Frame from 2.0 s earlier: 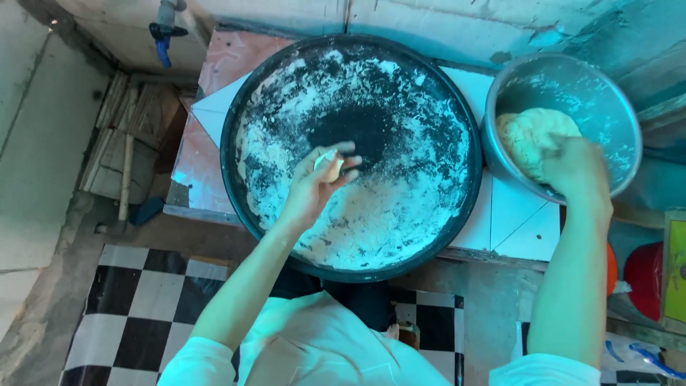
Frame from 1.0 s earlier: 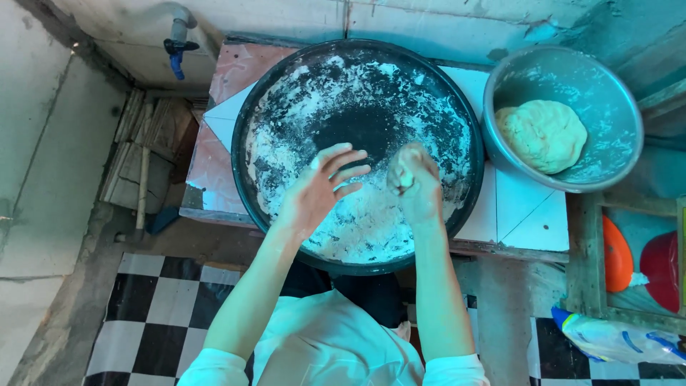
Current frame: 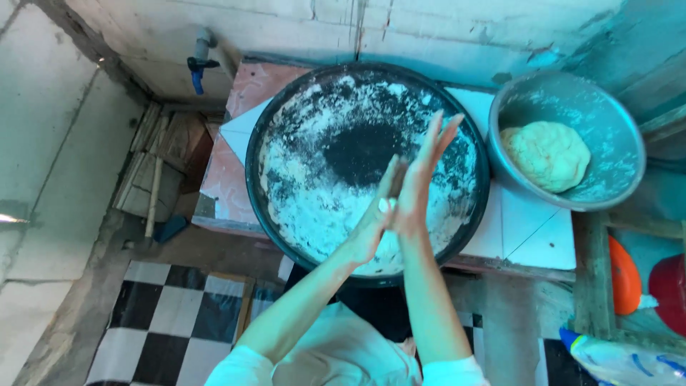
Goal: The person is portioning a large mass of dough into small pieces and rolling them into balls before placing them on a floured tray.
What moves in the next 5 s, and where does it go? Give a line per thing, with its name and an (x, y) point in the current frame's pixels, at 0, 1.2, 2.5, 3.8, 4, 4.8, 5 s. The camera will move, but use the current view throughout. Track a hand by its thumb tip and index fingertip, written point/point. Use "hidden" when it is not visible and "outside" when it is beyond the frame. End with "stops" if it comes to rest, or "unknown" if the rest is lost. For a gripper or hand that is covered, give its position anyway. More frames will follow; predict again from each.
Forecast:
small piece of dough: hidden hidden hidden (388, 216) (389, 216) (391, 194) (393, 198)
left hand: (387, 200)/(401, 155) (397, 187)/(395, 123) (389, 185)/(405, 114) (391, 200)/(398, 193) (390, 201)/(400, 196) (393, 184)/(404, 200) (399, 192)/(408, 200)
right hand: (401, 177)/(433, 125) (425, 158)/(430, 116) (384, 206)/(402, 171) (420, 205)/(406, 192) (411, 210)/(401, 196) (388, 209)/(390, 185) (394, 200)/(383, 201)

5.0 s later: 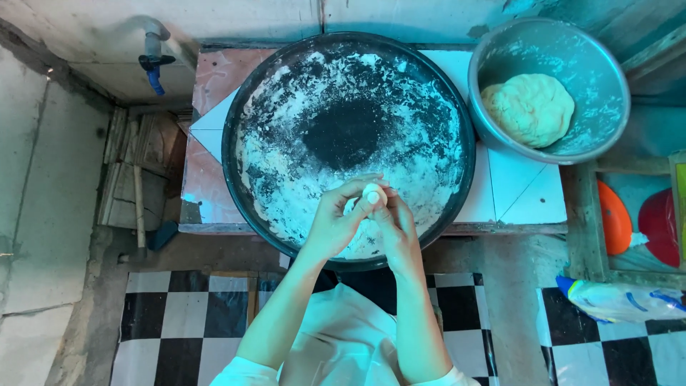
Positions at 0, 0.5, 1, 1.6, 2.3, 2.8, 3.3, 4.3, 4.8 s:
small piece of dough: (374, 196) (359, 190) (355, 189) (344, 194) (335, 200) hidden hidden hidden hidden
left hand: (378, 192)/(389, 197) (362, 175)/(369, 169) (355, 180)/(352, 165) (348, 191)/(357, 197) (322, 179)/(335, 171) (365, 211)/(377, 168) (326, 240)/(344, 152) (379, 257)/(359, 147) (371, 234)/(363, 151)
right hand: (375, 198)/(365, 199) (360, 197)/(344, 191) (355, 213)/(367, 184) (378, 195)/(378, 179) (373, 212)/(364, 204) (378, 198)/(379, 162) (380, 170)/(387, 110) (390, 154)/(384, 110) (387, 203)/(378, 141)

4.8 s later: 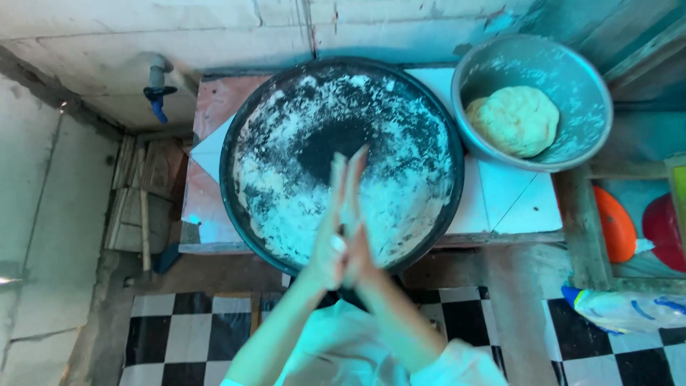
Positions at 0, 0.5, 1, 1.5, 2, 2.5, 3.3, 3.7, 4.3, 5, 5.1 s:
small piece of dough: hidden hidden (341, 228) (326, 213) (323, 212) (320, 214) (329, 211) (318, 207) (318, 214) hidden hidden
left hand: (340, 241)/(338, 163) (321, 222)/(331, 152) (343, 223)/(358, 228) (306, 198)/(339, 221) (320, 197)/(338, 206) (304, 191)/(322, 189) (338, 218)/(349, 207) (306, 202)/(334, 193) (316, 209)/(322, 207) (306, 217)/(336, 171) (313, 253)/(338, 184)
right hand: (359, 211)/(353, 153) (353, 182)/(366, 142) (385, 151)/(382, 127) (334, 219)/(341, 189) (333, 219)/(320, 227) (325, 232)/(343, 192) (338, 211)/(346, 190) (351, 223)/(345, 219) (348, 227)/(343, 224) (312, 272)/(321, 206) (338, 228)/(353, 171)

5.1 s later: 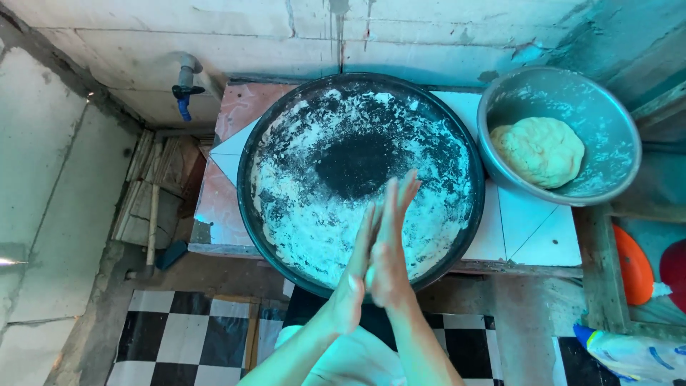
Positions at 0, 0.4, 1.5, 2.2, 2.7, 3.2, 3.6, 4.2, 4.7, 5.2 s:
small piece of dough: hidden hidden (337, 283) (349, 223) (363, 169) (364, 158) (355, 166) (352, 159) (354, 168) (355, 156)
left hand: (351, 269)/(373, 200) (341, 266)/(363, 190) (337, 256)/(353, 179) (320, 226)/(348, 193) (245, 188)/(234, 176) (245, 186)/(238, 177) (240, 189)/(236, 183) stops
right hand: (373, 245)/(392, 188) (385, 306)/(394, 235) (371, 249)/(408, 204) (359, 230)/(360, 211) (374, 186)/(363, 180) (359, 157)/(367, 139) (365, 180)/(362, 175) (352, 151)/(354, 145) (355, 176)/(363, 179) (358, 152)/(361, 142)

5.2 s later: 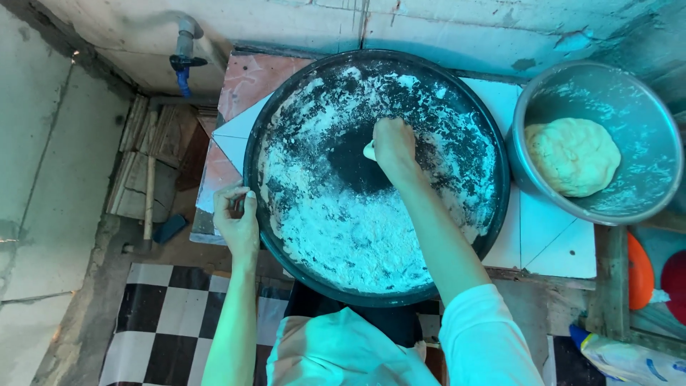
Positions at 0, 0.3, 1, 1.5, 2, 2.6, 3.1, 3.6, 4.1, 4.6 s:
small piece of dough: (371, 151) (374, 164) (357, 149) (386, 177) (391, 190) (379, 181) (376, 179) (383, 186) (378, 171) (378, 177)
large round black floured tray: (376, 178) (376, 178) (376, 178) (377, 197) (378, 198) (372, 193) stops
left hand: (249, 192)/(245, 188) (245, 192)/(243, 190) (260, 199)/(237, 173) (253, 196)/(244, 161) (241, 174)/(244, 161) stops
right hand: (374, 148)/(378, 136) (379, 175)/(379, 170) (355, 145)/(362, 134) (381, 172)/(390, 163) (388, 194)/(387, 189) (375, 189)/(378, 157) (377, 180)/(369, 170) (389, 200)/(386, 194) (381, 164)/(383, 157) (379, 195)/(381, 178)

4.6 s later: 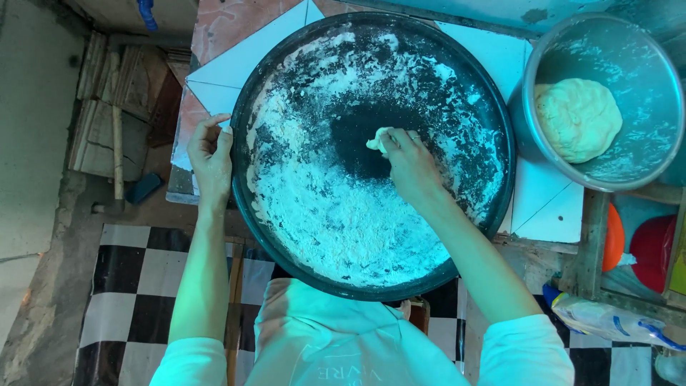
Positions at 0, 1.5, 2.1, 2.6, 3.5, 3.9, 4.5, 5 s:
small piece of dough: (379, 140) (352, 140) (378, 148) (374, 134) (345, 152) (327, 132) (364, 143) (353, 114)
right hand: (380, 161)/(383, 142) (354, 140)/(350, 132) (372, 148)/(387, 120) (380, 150)/(377, 139) (365, 161)/(352, 151) (325, 122)/(328, 112) (372, 149)/(374, 137) (357, 113)/(351, 98)

